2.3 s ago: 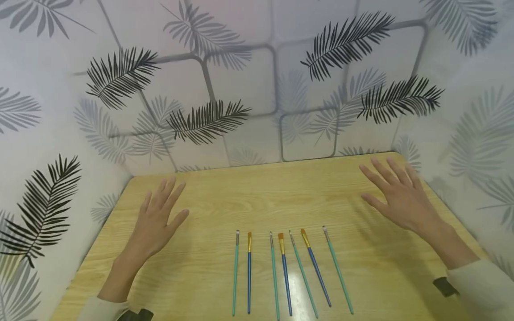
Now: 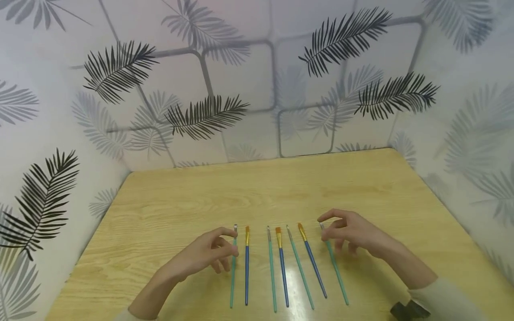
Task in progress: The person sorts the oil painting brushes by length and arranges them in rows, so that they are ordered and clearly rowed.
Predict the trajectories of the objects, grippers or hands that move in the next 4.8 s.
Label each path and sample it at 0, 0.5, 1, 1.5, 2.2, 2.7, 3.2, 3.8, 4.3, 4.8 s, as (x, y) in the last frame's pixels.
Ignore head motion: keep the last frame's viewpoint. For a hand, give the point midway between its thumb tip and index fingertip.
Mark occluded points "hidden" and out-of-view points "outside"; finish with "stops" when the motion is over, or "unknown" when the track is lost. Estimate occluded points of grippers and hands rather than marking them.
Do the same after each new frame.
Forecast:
blue-handled paintbrush: (247, 263) (247, 263) (247, 263) (247, 263) (250, 264) (246, 246) (243, 229) (243, 215) (246, 204) (247, 195)
blue-handled paintbrush: (312, 259) (312, 259) (312, 259) (312, 259) (312, 261) (313, 245) (307, 229) (300, 211) (293, 203) (285, 195)
left hand: (240, 235) (244, 237) (248, 240) (251, 244) (252, 252) (251, 230) (249, 216) (247, 205) (250, 196) (250, 190)
right hand: (316, 221) (311, 230) (307, 242) (306, 247) (310, 253) (308, 237) (302, 221) (297, 206) (290, 199) (283, 191)

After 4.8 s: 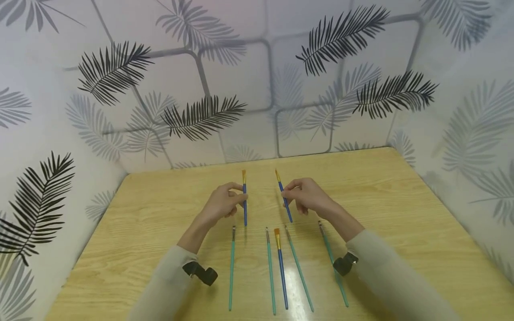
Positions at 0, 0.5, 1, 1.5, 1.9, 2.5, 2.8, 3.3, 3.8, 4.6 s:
blue-handled paintbrush: (284, 195) (278, 194) (271, 198) (266, 201) (263, 201) stops
left hand: (249, 191) (249, 189) (248, 191) (247, 194) (250, 197) (251, 200) (251, 201) (251, 201) (247, 191) (246, 192)
right hand: (282, 192) (277, 191) (271, 194) (266, 198) (264, 199) (264, 195) (264, 194) (266, 189) (280, 180) (280, 187)

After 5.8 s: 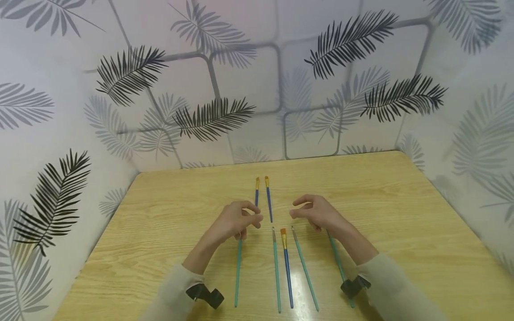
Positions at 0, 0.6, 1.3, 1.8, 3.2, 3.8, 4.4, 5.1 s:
wide blue-handled paintbrush: (288, 267) (288, 267) (288, 267) (288, 267) (288, 267) (289, 266) (290, 263) (290, 254)
teal-handled paintbrush: (276, 267) (276, 267) (276, 267) (276, 267) (276, 267) (274, 268) (271, 268) (262, 267)
left hand: (263, 211) (265, 219) (267, 230) (271, 241) (277, 250) (274, 251) (270, 249) (263, 248)
right hand: (290, 205) (289, 213) (287, 225) (286, 233) (288, 252) (288, 254) (290, 251) (288, 240)

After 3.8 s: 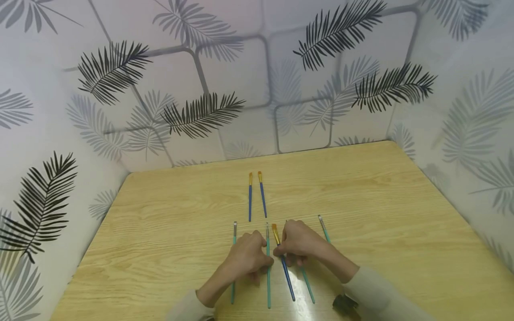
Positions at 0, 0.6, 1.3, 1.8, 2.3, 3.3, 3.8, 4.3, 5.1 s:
wide blue-handled paintbrush: (284, 260) (284, 258) (284, 249) (284, 244) (284, 241) (287, 234) (287, 230) (288, 224) (288, 220)
teal-handled paintbrush: (268, 263) (265, 263) (257, 263) (248, 263) (247, 261) stops
left hand: (268, 246) (264, 245) (257, 244) (249, 246) (248, 243) (248, 241) (247, 239) (256, 240) (271, 244)
right hand: (282, 248) (284, 246) (281, 235) (281, 230) (282, 227) (284, 222) (285, 218) (286, 212) (286, 208)

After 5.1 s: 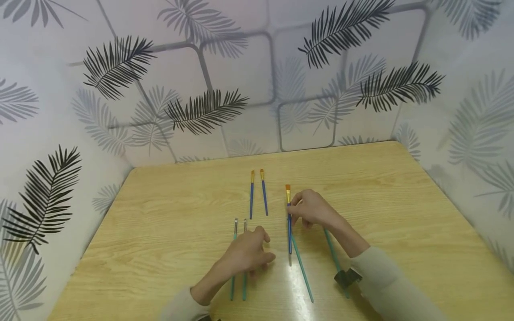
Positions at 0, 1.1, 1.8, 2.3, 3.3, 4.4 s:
wide blue-handled paintbrush: (289, 218) (288, 212) (290, 205) (288, 201) (280, 192) (281, 189)
left hand: (272, 242) (279, 246) (289, 243) (290, 245) (294, 246) (292, 250)
right hand: (288, 207) (286, 201) (287, 195) (285, 191) (277, 183) (279, 180)

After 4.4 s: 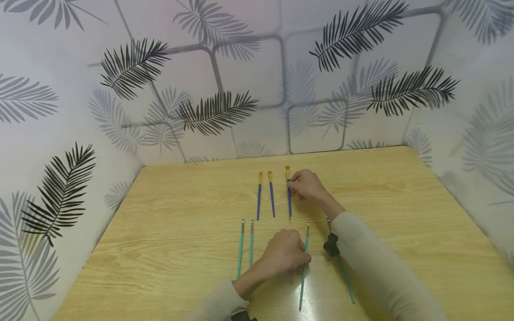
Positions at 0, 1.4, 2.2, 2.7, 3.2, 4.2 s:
teal-handled paintbrush: (304, 264) (303, 268) (301, 268) (301, 267) (291, 264) (279, 257)
left hand: (300, 252) (299, 257) (299, 257) (297, 257) (289, 253) (280, 239)
right hand: (287, 182) (289, 185) (289, 189) (288, 186) (289, 185) (301, 189)

